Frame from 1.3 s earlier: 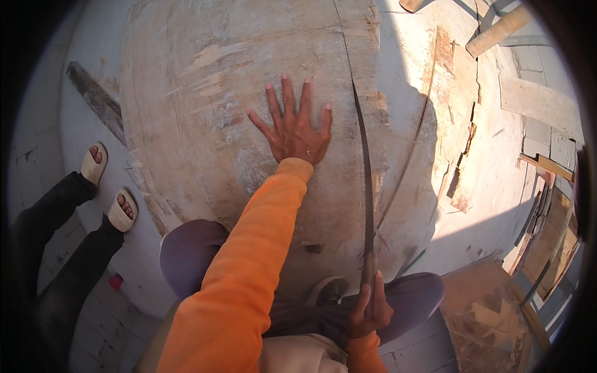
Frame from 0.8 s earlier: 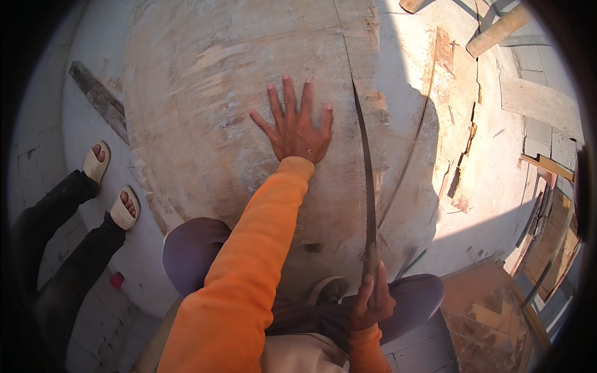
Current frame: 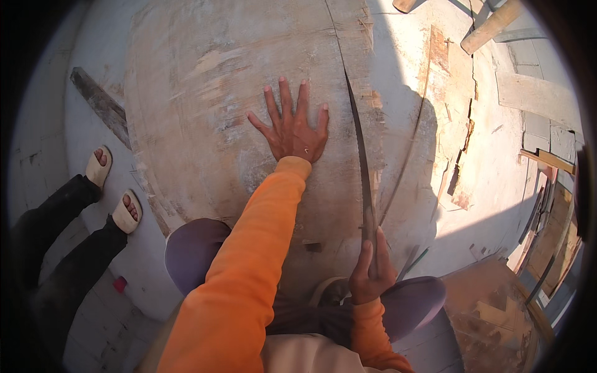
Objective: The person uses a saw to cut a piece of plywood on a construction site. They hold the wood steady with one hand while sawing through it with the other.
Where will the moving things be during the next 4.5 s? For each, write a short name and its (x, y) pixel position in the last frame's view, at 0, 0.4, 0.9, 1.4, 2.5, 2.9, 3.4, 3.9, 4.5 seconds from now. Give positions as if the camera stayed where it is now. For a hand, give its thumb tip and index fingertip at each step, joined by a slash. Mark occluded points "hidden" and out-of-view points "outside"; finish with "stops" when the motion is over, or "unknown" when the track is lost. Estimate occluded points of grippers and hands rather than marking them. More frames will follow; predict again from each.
hand saw with wooden handle: (364, 166) (361, 122) (360, 137) (364, 158) (365, 111) (367, 110) (365, 123) (362, 115) (363, 115)
right hand: (370, 242)/(382, 226) (368, 195)/(380, 178) (372, 205)/(384, 188) (374, 229)/(385, 212) (371, 162)/(380, 147) (366, 157)/(376, 140) (360, 173)/(374, 158) (366, 169)/(375, 162) (372, 152)/(379, 137)

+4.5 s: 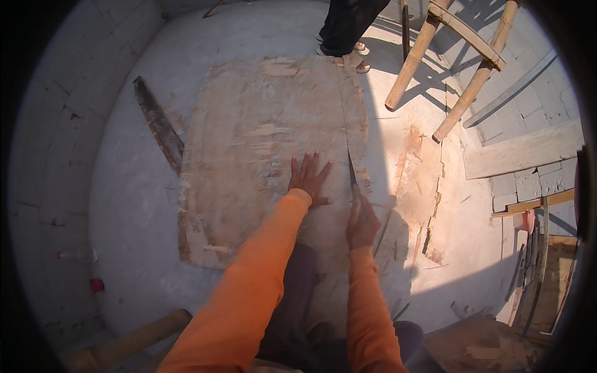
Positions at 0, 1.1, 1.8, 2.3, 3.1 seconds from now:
hand saw with wooden handle: (354, 180) (359, 234) (355, 208) (355, 225) (359, 189)
right hand: (358, 202)/(363, 195) (365, 274)/(371, 264) (361, 253)/(367, 242) (360, 265)/(366, 255) (363, 223)/(370, 212)

